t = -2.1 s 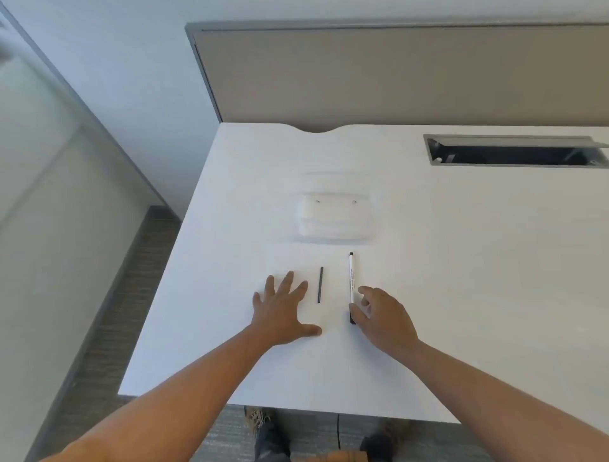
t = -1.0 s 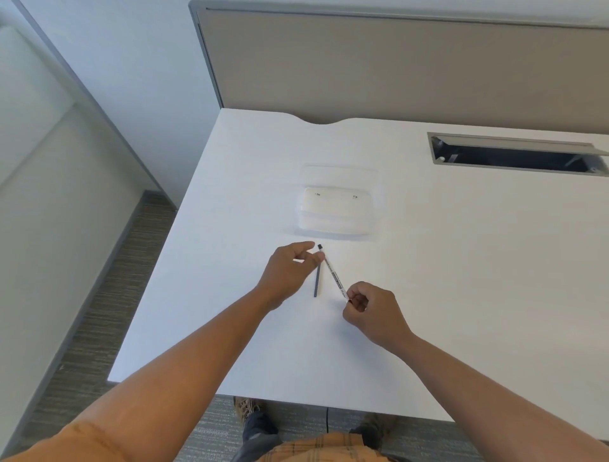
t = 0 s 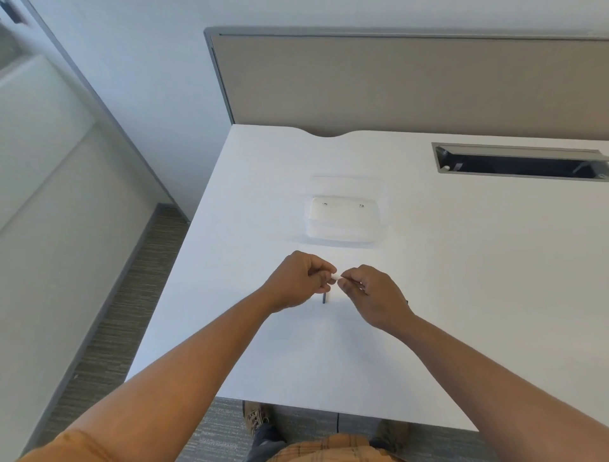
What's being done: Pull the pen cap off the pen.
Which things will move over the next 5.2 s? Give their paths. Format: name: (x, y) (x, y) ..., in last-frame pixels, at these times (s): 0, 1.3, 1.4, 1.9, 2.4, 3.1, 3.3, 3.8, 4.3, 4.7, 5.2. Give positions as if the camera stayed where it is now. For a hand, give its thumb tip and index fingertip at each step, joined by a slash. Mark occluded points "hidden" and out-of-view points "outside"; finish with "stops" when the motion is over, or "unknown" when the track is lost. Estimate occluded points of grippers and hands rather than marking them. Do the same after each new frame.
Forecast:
white pen with black cap: (364, 288) (379, 294) (378, 296) (376, 299) (374, 292) (346, 258) (348, 252) (344, 245) (326, 255) stops
left hand: (325, 275)/(333, 274) (342, 285)/(325, 296) (341, 288)/(323, 299) (341, 289)/(322, 299) (339, 284)/(320, 293) (343, 257)/(334, 270) (347, 245)/(349, 252) (353, 240)/(360, 247) (359, 259)/(359, 263) (356, 255)/(359, 261) (353, 258)/(353, 264)
right hand: (343, 279)/(342, 287) (353, 292)/(355, 299) (355, 297)/(355, 303) (356, 299)/(352, 305) (353, 294)/(352, 300) (351, 267)/(344, 274) (352, 258)/(336, 248) (368, 242)/(356, 246) (366, 242)/(365, 274) (365, 246)/(373, 273) (363, 257)/(362, 273)

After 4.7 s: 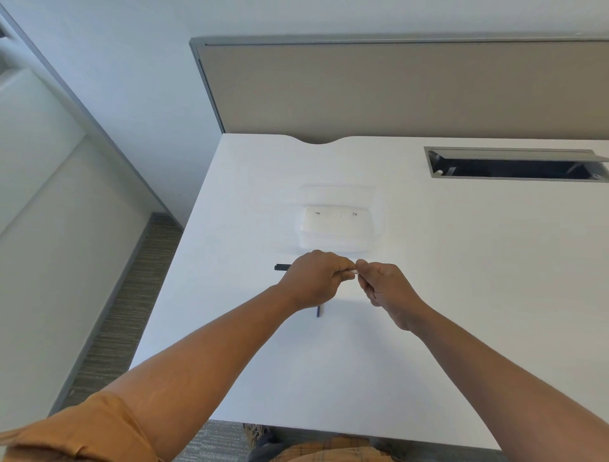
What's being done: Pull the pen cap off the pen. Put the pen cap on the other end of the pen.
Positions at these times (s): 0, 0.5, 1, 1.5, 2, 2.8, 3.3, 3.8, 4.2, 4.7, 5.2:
white pen with black cap: (317, 270) (315, 269) (312, 269) (314, 272) (313, 271) (311, 272) (310, 275) (307, 280) (305, 282) (305, 280) (316, 294)
short black pen end plug: hidden hidden hidden hidden hidden (356, 280) (361, 283) (375, 295) (372, 295) (372, 295) hidden
left hand: (349, 269)/(352, 274) (345, 272)/(345, 279) (345, 271)/(348, 277) (347, 276)/(348, 283) (347, 272)/(347, 281) (344, 275)/(344, 281) (343, 278)/(343, 283) (339, 282)/(338, 287) (337, 284)/(335, 288) (338, 280)/(336, 285) (337, 271)/(341, 273)
right hand: (357, 259)/(366, 288) (356, 270)/(355, 287) (355, 272)/(354, 282) (358, 272)/(357, 290) (358, 270)/(355, 285) (357, 283)/(354, 284) (361, 288)/(360, 289) (377, 298)/(379, 304) (374, 300)/(381, 302) (370, 299)/(383, 302) (355, 285)/(358, 282)

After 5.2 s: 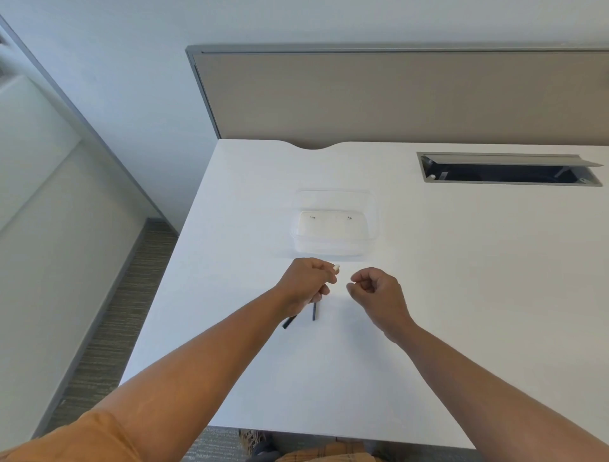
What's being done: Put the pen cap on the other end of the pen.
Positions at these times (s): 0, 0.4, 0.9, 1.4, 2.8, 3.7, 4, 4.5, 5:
white pen with black cap: (311, 297) (344, 285) (372, 266) (370, 262) (349, 279) (349, 278) (347, 274) (307, 262) (302, 269)
left hand: (332, 274)/(336, 276) (326, 267)/(329, 268) (341, 274)/(337, 280) (297, 306)/(306, 270) (303, 325)/(304, 271) (328, 297)/(340, 288) (337, 294)/(338, 296) (335, 288)/(332, 285) (332, 275)/(322, 297)
right hand: (350, 287)/(353, 285) (332, 301)/(336, 279) (355, 269)/(356, 265) (358, 266)/(360, 270) (344, 285)/(346, 289) (345, 282)/(346, 284) (338, 283)/(341, 283) (336, 296)/(333, 291) (342, 289)/(342, 295)

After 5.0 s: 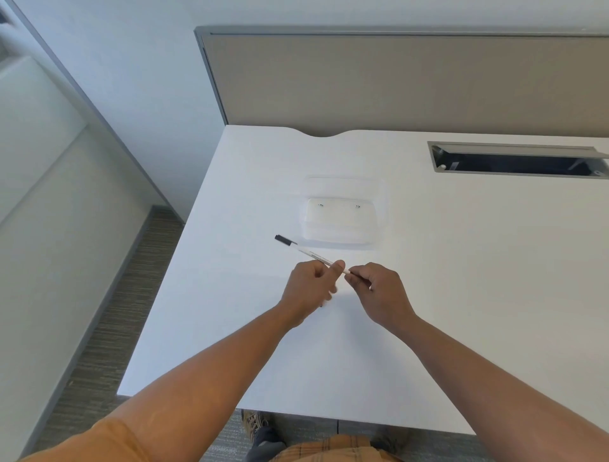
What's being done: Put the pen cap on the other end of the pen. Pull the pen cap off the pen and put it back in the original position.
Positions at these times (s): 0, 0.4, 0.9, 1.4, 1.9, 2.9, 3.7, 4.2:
white pen with black cap: (311, 254) (309, 262) (303, 265) (292, 268) (294, 275) (291, 276) (285, 282) (295, 293)
thin dark ink refill: (322, 292) (322, 292) (322, 292) (322, 292) (322, 292) (322, 292) (323, 293) (334, 292)
thin dark ink refill: (359, 277) (361, 277) (355, 273) (357, 261) (354, 220) (338, 239) stops
left hand: (341, 261)/(331, 283) (332, 270)/(337, 263) (323, 267)/(330, 265) (313, 263)/(311, 272) (300, 263)/(311, 270) (302, 260)/(309, 268) (290, 271)/(302, 272) (304, 271)/(312, 277)
right hand: (350, 276)/(350, 281) (352, 275)/(348, 276) (347, 275)/(342, 273) (359, 261)/(350, 258) (357, 216)/(349, 216) (349, 207)/(343, 214) (323, 275)/(332, 284) (341, 296)/(342, 302)

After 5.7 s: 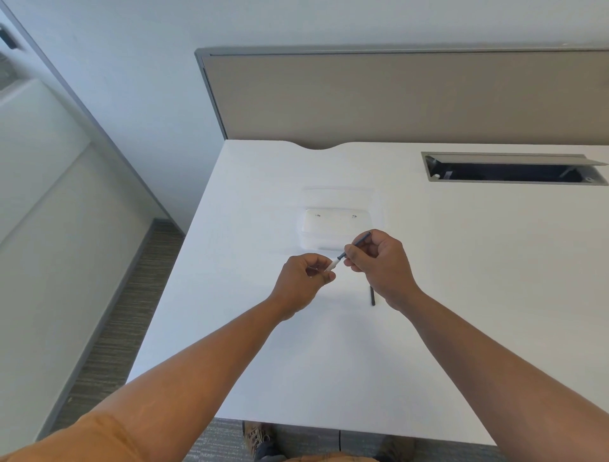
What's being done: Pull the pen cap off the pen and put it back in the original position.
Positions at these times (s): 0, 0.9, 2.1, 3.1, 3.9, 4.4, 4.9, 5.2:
white pen with black cap: (315, 277) (314, 274) (309, 278) (308, 272) (306, 265) stops
short black pen end plug: (372, 295) (372, 295) (367, 284) (346, 262) (349, 262) stops
left hand: (333, 274)/(332, 270) (330, 270)/(332, 266) (324, 274)/(328, 270) (318, 268)/(331, 260) (324, 264)/(335, 260) (328, 266)/(337, 268) (332, 264)/(336, 271) (334, 265)/(336, 275)
right hand: (347, 249)/(351, 251) (354, 268)/(355, 264) (372, 295)/(376, 298) (359, 266)/(351, 265) (352, 264)/(348, 271) (348, 265)/(348, 275) (353, 261)/(351, 273) (353, 268)/(350, 269)

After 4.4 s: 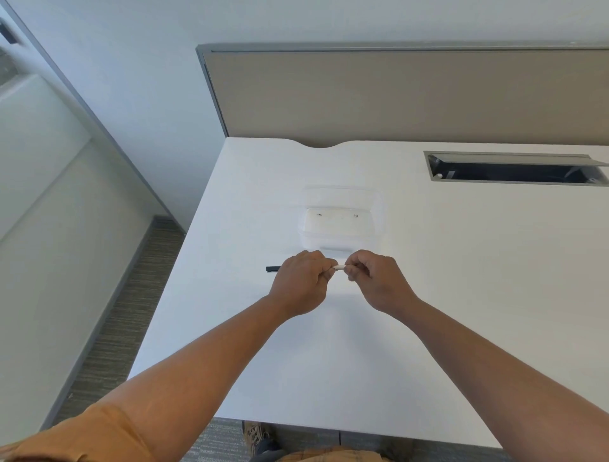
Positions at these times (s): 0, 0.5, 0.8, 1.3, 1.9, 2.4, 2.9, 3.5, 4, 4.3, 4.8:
white pen with black cap: (307, 269) (310, 266) (311, 265) (310, 264) (314, 266) (315, 269) (318, 273) (317, 276) (321, 271) stops
left hand: (330, 267)/(338, 269) (333, 265)/(338, 272) (335, 265)/(337, 276) (335, 262)/(337, 270) (337, 265)/(340, 275) (338, 268)/(340, 279) (344, 271)/(344, 285) (343, 274)/(341, 288) (345, 270)/(341, 283) (347, 267)/(348, 282) (343, 271)/(337, 282)
right hand: (349, 266)/(349, 276) (354, 262)/(352, 274) (355, 268)/(352, 270) (355, 267)/(351, 269) (358, 259)/(358, 275) (357, 265)/(363, 283) (362, 264)/(369, 287) (362, 273)/(365, 288) (365, 268)/(368, 287) (367, 260)/(375, 285) (358, 266)/(355, 277)

